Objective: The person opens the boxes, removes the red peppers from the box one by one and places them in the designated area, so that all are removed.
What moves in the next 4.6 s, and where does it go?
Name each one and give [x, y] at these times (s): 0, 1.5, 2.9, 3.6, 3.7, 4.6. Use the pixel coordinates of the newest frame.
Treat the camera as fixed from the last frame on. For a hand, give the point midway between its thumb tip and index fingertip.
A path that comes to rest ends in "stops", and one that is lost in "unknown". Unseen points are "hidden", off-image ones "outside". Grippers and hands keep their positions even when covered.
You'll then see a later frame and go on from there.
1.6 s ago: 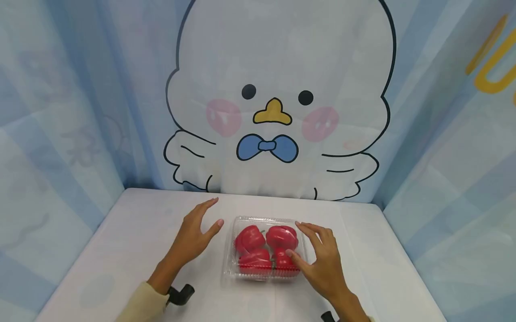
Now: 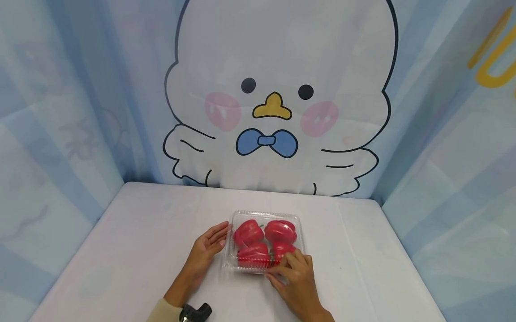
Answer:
clear plastic hinged box lid: [264, 239] [265, 236] [265, 226] [264, 220] [264, 219] [267, 200]
right hand: [268, 272] [271, 264] [276, 248] [277, 241] [277, 240] [292, 202]

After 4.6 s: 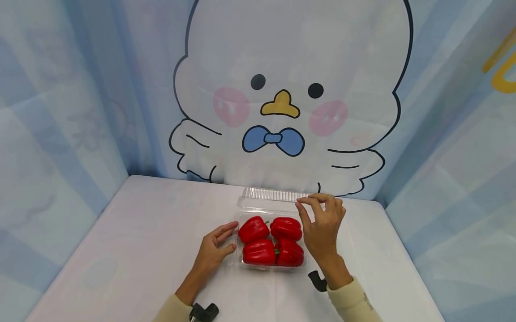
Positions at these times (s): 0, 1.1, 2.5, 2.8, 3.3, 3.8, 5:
right hand: [299, 201] [313, 188] [303, 198] [302, 200] [303, 197] [302, 208] [284, 249]

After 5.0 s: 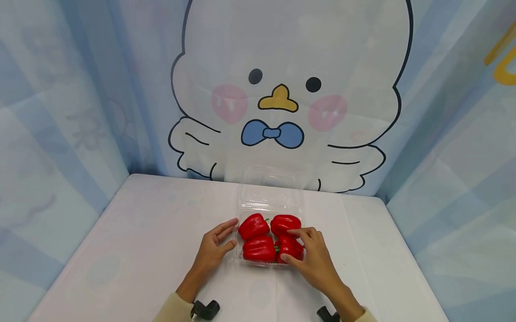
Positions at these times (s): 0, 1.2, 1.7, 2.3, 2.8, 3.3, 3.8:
small red bell pepper: [289, 249] [289, 248] [289, 246] [293, 243] [294, 240] [304, 233] [316, 223]
right hand: [286, 243] [281, 246] [280, 246] [286, 240] [286, 239] [295, 232] [310, 218]

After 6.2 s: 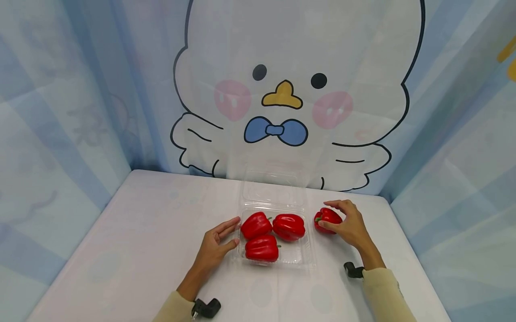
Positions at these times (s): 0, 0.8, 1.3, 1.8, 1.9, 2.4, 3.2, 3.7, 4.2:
red bell pepper: [289, 226] [289, 226] [289, 226] [289, 227] [289, 227] [288, 225] [291, 222] [299, 220] [313, 221]
right hand: [324, 211] [303, 216] [291, 224] [289, 228] [289, 228] [286, 226] [290, 221] [298, 219] [312, 221]

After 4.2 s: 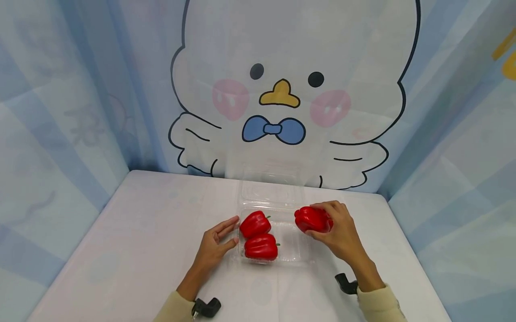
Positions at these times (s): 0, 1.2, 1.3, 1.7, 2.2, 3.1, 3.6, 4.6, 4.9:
red bell pepper: [311, 219] [337, 239] [337, 241] [336, 244] [335, 244] [329, 246] stops
right hand: [311, 219] [335, 238] [336, 239] [335, 241] [333, 241] [325, 240] [308, 238] [270, 242] [266, 243]

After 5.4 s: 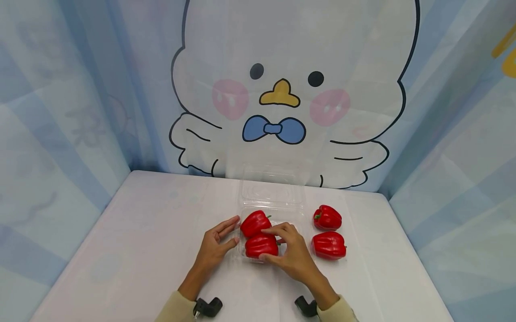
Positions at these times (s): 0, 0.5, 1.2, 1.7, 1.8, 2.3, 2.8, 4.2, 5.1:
red bell pepper: [262, 246] [261, 246] [263, 245] [267, 243] [268, 241] [275, 238] [288, 233] [332, 219] [356, 216]
right hand: [262, 242] [260, 242] [263, 240] [267, 238] [269, 237] [276, 233] [290, 229] [334, 215] [359, 210]

